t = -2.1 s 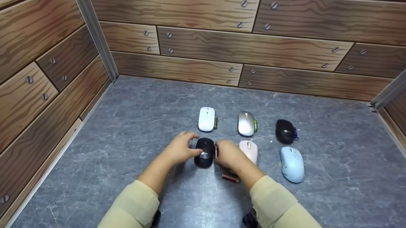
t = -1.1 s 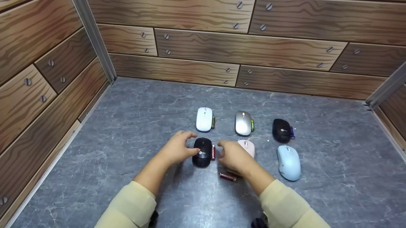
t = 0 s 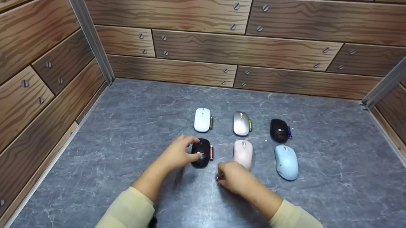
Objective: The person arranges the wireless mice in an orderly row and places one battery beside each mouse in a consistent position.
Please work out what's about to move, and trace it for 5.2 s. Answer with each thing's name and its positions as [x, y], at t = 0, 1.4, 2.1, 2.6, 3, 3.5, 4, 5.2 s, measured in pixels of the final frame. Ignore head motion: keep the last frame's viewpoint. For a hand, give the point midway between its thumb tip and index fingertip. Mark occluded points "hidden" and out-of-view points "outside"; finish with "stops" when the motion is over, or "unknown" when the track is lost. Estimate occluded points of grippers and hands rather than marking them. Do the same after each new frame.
red AA battery: [219, 178] [223, 182] [242, 160] [255, 156] [256, 159] [254, 158] [254, 156] [260, 157]
left hand: [206, 151] [208, 152] [225, 146] [238, 148] [238, 150] [238, 151] [237, 152] [233, 155]
right hand: [225, 179] [231, 186] [246, 165] [258, 159] [261, 164] [257, 163] [258, 162] [241, 170]

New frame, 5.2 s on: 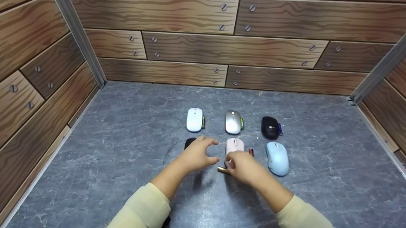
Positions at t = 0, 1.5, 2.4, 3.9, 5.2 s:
gold AA battery: [224, 170] [225, 179] [232, 173] [290, 157] [289, 159]
left hand: [225, 153] [223, 155] [228, 153] [272, 154] [259, 151]
right hand: [233, 168] [229, 183] [238, 177] [293, 159] [294, 157]

